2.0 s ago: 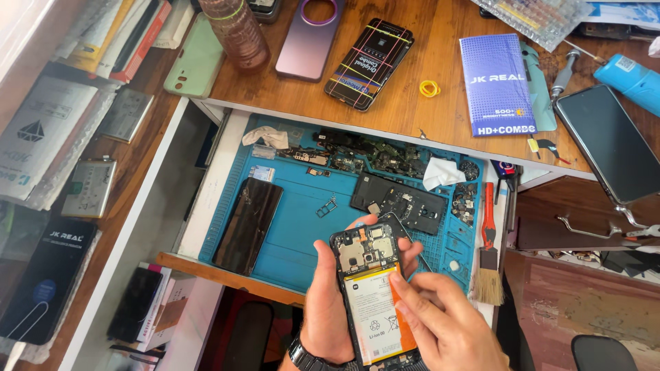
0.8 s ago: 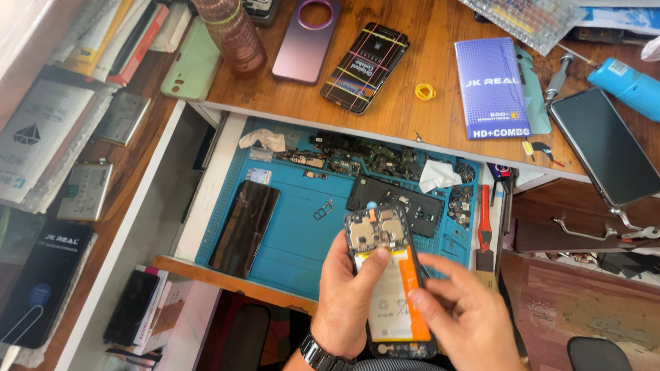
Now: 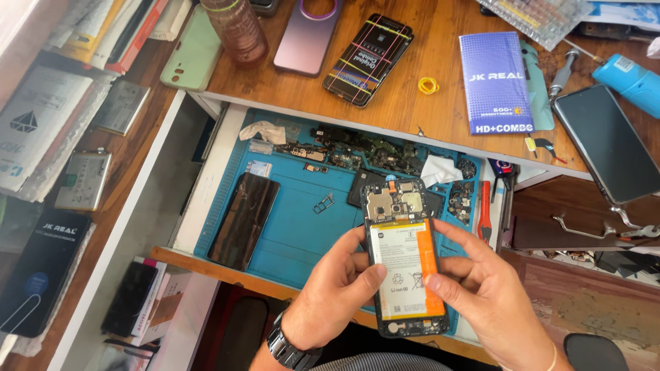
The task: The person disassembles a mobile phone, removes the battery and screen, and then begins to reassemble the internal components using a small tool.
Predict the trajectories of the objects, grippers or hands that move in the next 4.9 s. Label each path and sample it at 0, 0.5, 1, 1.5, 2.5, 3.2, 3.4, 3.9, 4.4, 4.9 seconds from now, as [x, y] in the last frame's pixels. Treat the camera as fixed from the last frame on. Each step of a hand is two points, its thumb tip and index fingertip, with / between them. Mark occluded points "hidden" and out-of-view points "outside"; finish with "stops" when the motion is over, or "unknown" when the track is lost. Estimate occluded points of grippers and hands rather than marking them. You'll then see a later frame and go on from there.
opened phone with exposed battery and screen: [404, 260] [384, 279] [379, 281] [379, 283] [316, 285] [352, 277] [357, 275] [359, 279] stops
blue phone frame: hidden hidden hidden hidden [413, 256] [421, 250] [384, 252] [375, 252] stops
left hand: [381, 268]/[383, 233] [389, 241]/[382, 216] [386, 246]/[380, 224] [382, 245]/[374, 227] [254, 244]/[300, 217] [290, 230]/[335, 202] [298, 230]/[342, 198] stops
right hand: [431, 282]/[433, 229] [411, 309]/[421, 248] [406, 318]/[417, 256] [398, 316]/[411, 255] [427, 263]/[411, 251] [434, 258]/[411, 225] [390, 282]/[383, 248] [383, 284]/[375, 241] [386, 282]/[378, 242] [386, 281]/[382, 231]

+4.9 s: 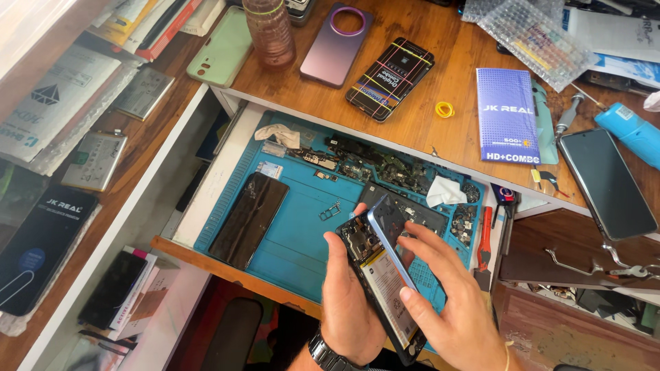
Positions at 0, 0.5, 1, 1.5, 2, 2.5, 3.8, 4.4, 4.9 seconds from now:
opened phone with exposed battery and screen: [381, 290] [380, 288] [387, 287] [387, 293] [390, 295] [391, 297] [397, 301] [408, 290] [419, 295]
blue phone frame: [403, 264] [407, 264] [409, 271] [402, 276] [401, 276] [402, 279] [411, 282] [411, 287] [420, 293]
left hand: [326, 234]/[367, 203] [324, 235]/[365, 207] [331, 236]/[366, 206] [335, 238]/[367, 209] [338, 237]/[371, 209] [341, 237]/[375, 212] [344, 238]/[401, 220] [354, 237]/[392, 206] [364, 222]/[408, 207]
right hand: [407, 290]/[406, 240] [407, 288]/[406, 245] [417, 293]/[404, 250] [408, 298]/[398, 256] [411, 298]/[392, 255] [412, 301]/[394, 257] [413, 313]/[405, 267] [396, 326]/[400, 257] [396, 330]/[395, 249]

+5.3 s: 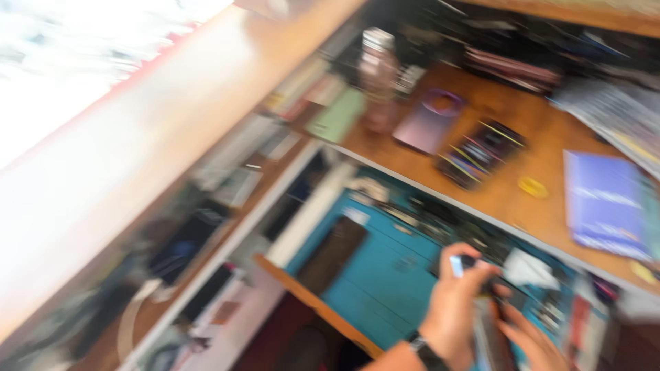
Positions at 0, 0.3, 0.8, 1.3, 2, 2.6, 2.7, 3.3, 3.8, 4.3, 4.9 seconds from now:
opened phone with exposed battery and screen: [489, 325] [477, 271] [466, 229] [473, 249] [489, 294] [499, 300] [501, 303] [508, 303] [531, 296] [529, 298] [520, 305]
blue phone frame: [487, 324] [475, 270] [464, 228] [471, 248] [488, 295] [499, 301] [501, 304] [508, 304] [531, 290] [530, 295] [519, 307]
left hand: [483, 266]/[474, 254] [472, 233]/[463, 227] [463, 213]/[471, 203] [476, 211]/[476, 215] [453, 218]/[476, 232] [455, 237]/[483, 254] [455, 239]/[482, 257] [453, 243]/[485, 263] [459, 247]/[508, 267] [458, 249]/[502, 269] [456, 240]/[490, 257]
right hand: [473, 347]/[492, 296] [431, 269]/[448, 237] [402, 235]/[413, 209] [431, 228]/[440, 198] [523, 369]/[522, 328] [544, 361]/[532, 332] [549, 356]/[536, 334] [573, 335]/[564, 323] [606, 317]/[601, 308] [602, 327]/[596, 317] [561, 358]/[579, 333]

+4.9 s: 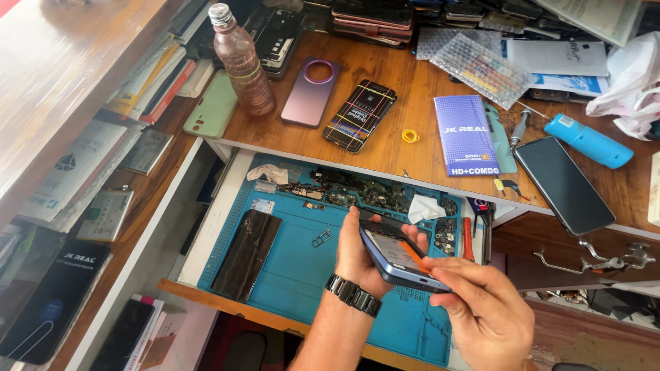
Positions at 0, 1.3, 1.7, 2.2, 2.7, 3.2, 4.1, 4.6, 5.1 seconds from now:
opened phone with exposed battery and screen: [402, 256] [382, 251] [381, 252] [382, 258] [382, 257] [396, 268] [413, 286] [413, 286] [423, 288]
blue phone frame: [402, 258] [384, 250] [382, 251] [383, 258] [383, 257] [398, 258] [414, 266] [420, 266] [427, 269]
left hand: [349, 213]/[378, 220] [351, 201]/[365, 212] [352, 208]/[347, 201] [338, 208]/[339, 204] [355, 216]/[351, 209] [364, 231]/[380, 230] [415, 261]/[414, 254] [415, 264]/[418, 256] [417, 264]/[419, 259]
right hand: [430, 292]/[438, 266] [407, 293]/[416, 267] [407, 286]/[419, 265] [414, 288]/[419, 274] [406, 286]/[409, 265] [408, 284]/[412, 267] [422, 270]/[428, 259] [430, 274]/[432, 258] [432, 274]/[437, 260]

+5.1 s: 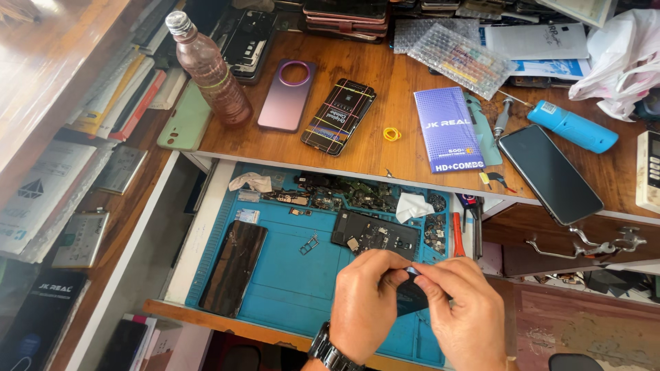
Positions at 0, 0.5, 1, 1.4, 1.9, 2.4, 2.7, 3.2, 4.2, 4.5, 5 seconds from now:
opened phone with exposed battery and screen: [408, 294] [401, 289] [403, 292] [384, 282] [372, 277] [380, 271] [388, 265] [378, 285] [351, 287] [334, 282] [362, 282]
blue phone frame: [411, 273] [408, 275] [411, 279] [389, 271] [377, 268] [385, 265] [383, 257] [378, 277] [347, 277] [334, 272] [362, 270]
left hand: [400, 269]/[402, 264] [390, 269]/[395, 254] [399, 278]/[397, 267] [386, 266]/[375, 248] [363, 255]/[354, 241] [348, 246]/[339, 228] [369, 262]/[367, 257] [373, 283]/[372, 276] [334, 279]/[331, 264] [326, 272]/[324, 261] [339, 280]/[343, 260]
right hand: [417, 278]/[421, 263] [417, 293]/[421, 273] [411, 291]/[420, 265] [397, 282]/[401, 267] [396, 295]/[402, 276] [422, 304]/[424, 289] [409, 298]/[427, 263] [392, 287]/[388, 272] [361, 288]/[357, 274] [343, 282]/[341, 269] [372, 287]/[368, 257]

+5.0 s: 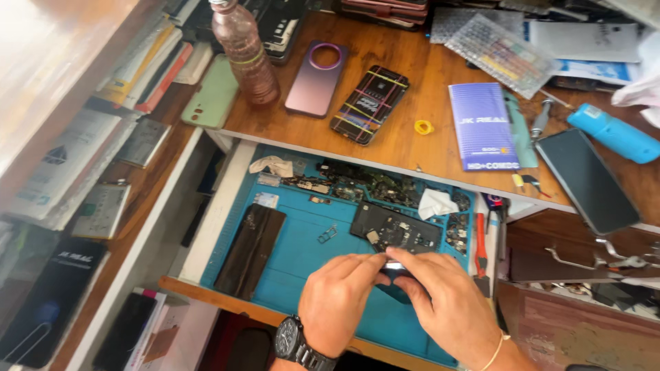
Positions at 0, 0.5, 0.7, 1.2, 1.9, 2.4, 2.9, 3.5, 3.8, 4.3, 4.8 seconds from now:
opened phone with exposed battery and screen: [393, 280] [421, 286] [409, 290] [401, 287] [420, 304] [437, 312] [447, 322] [436, 316] [430, 310] [397, 315] [386, 318]
blue phone frame: [393, 268] [423, 284] [406, 292] [401, 287] [429, 298] [443, 299] [450, 315] [437, 314] [431, 308] [406, 305] [393, 309]
left hand: [369, 276]/[376, 256] [395, 284]/[384, 255] [356, 260]/[374, 233] [371, 245]/[380, 217] [419, 273]/[392, 228] [432, 289]/[421, 257] [446, 294]/[432, 274] [431, 282]/[417, 255] [420, 275]/[408, 244] [387, 292]/[378, 258] [387, 284]/[369, 272]
right hand: [402, 286]/[400, 255] [438, 297]/[439, 275] [453, 315]/[452, 311] [407, 311]/[407, 257] [438, 301]/[409, 271] [469, 332]/[426, 278] [488, 328]/[420, 286] [470, 300]/[414, 280] [466, 294]/[406, 277] [415, 309]/[380, 296] [402, 310]/[369, 308]

